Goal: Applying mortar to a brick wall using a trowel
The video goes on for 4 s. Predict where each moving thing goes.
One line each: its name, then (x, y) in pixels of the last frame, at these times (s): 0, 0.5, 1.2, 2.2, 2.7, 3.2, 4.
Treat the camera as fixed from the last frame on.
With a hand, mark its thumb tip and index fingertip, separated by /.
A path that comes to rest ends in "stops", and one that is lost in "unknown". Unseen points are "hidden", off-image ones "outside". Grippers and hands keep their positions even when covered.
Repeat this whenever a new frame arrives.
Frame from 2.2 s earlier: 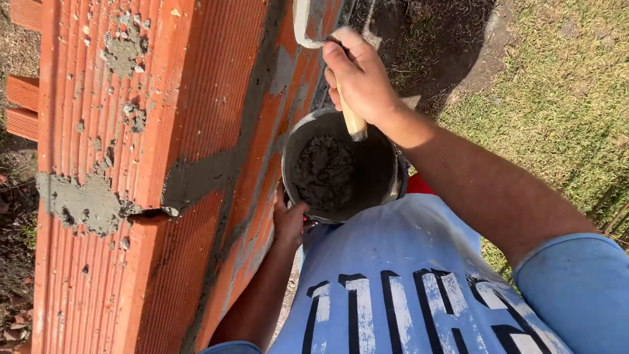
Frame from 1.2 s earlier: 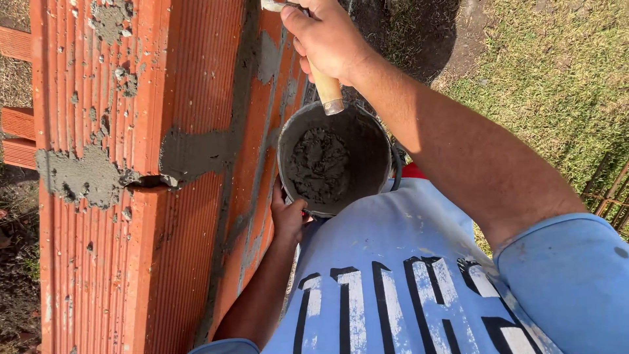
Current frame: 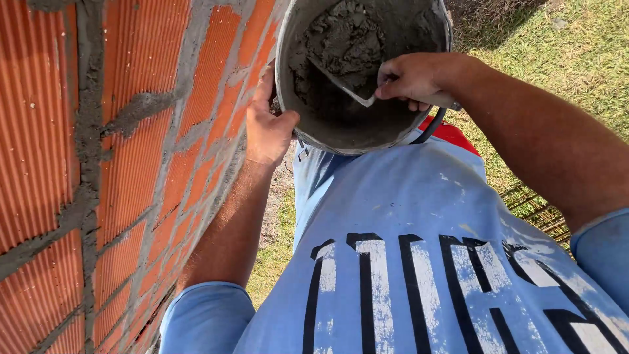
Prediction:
black mortar bucket: (362, 67) (363, 64) (365, 63) (340, 60) (319, 70) (294, 84) (287, 84)
metal trowel with wooden handle: (369, 100) (384, 82) (357, 80) outside outside outside outside
left hand: (293, 115)/(272, 65) (294, 117)/(274, 65) (306, 122)/(277, 65) (289, 133)/(265, 85) (270, 128)/(246, 94) (244, 130)/(232, 87) (235, 133)/(222, 91)
right hand: (378, 95)/(383, 97) (397, 78)/(422, 74) (376, 89)/(385, 77) (441, 19)/outside outside outside outside

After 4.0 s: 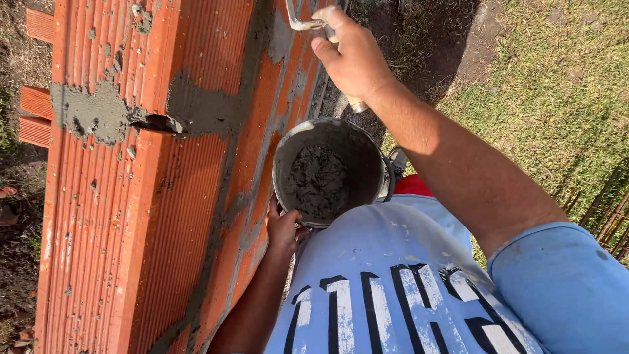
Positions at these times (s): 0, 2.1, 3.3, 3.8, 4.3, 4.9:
black mortar bucket: (328, 172) (322, 183) (335, 164) (366, 163) (365, 169) (339, 170)
metal trowel with wooden handle: (307, 26) hidden (364, 86) (390, 173) (379, 196) (398, 134)
left hand: (297, 219)/(278, 192) (295, 231)/(268, 210) (301, 210)/(282, 182) (329, 208)/(308, 179) (330, 224)/(314, 202) (312, 221)/(288, 203)

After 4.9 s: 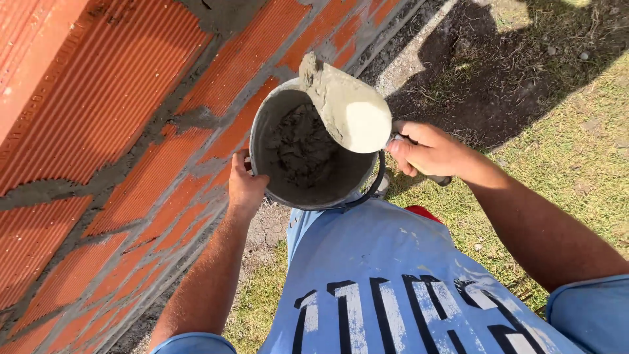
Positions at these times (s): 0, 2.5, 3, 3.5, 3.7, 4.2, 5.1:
metal trowel with wooden handle: (378, 131) hidden outside outside outside outside outside
left hand: (264, 178)/(251, 151) (266, 183)/(248, 144) (264, 188)/(250, 150) (265, 191)/(249, 154) (262, 195)/(242, 159) (264, 188)/(251, 151) (271, 189)/(255, 150)

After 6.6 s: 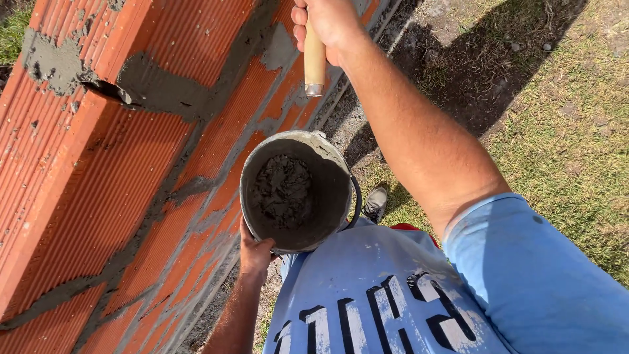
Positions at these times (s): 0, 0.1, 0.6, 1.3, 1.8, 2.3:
black mortar bucket: (297, 192) (298, 190) (312, 184) (337, 197) (330, 191) (329, 181)
metal trowel with wooden handle: (314, 44) (304, 38) (325, 105) (378, 168) (336, 181) (354, 186)
left hand: (273, 247)/(246, 213) (274, 245)/(247, 211) (286, 235)/(260, 200) (301, 243)/(281, 206) (296, 240)/(272, 203) (302, 232)/(274, 195)
right hand: (302, 3)/(302, 8) outside (335, 97)/(341, 108) (388, 181)/(403, 178) (355, 193)/(353, 183) (372, 198)/(367, 185)

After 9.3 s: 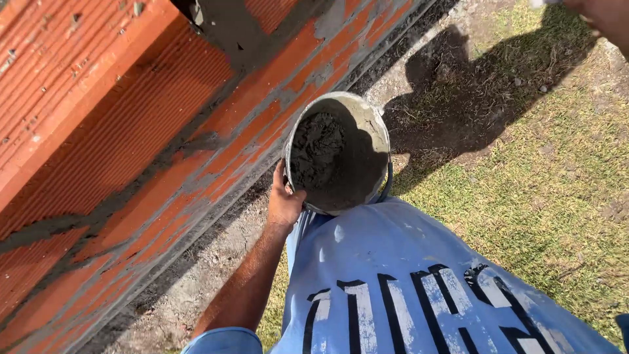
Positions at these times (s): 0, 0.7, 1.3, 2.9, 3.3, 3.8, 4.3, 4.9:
black mortar bucket: (338, 153) (345, 164) (351, 167) (347, 152) (345, 153) (348, 152) (339, 154) (341, 149)
metal trowel with wooden handle: hidden (377, 159) (348, 162) outside outside hidden hidden outside
left hand: (303, 192)/(284, 157) (305, 211)/(286, 173) (309, 213)/(290, 172) (308, 191)/(291, 155) (303, 189)/(288, 152) (312, 191)/(293, 152) (298, 191)/(281, 156) (298, 188)/(287, 151)

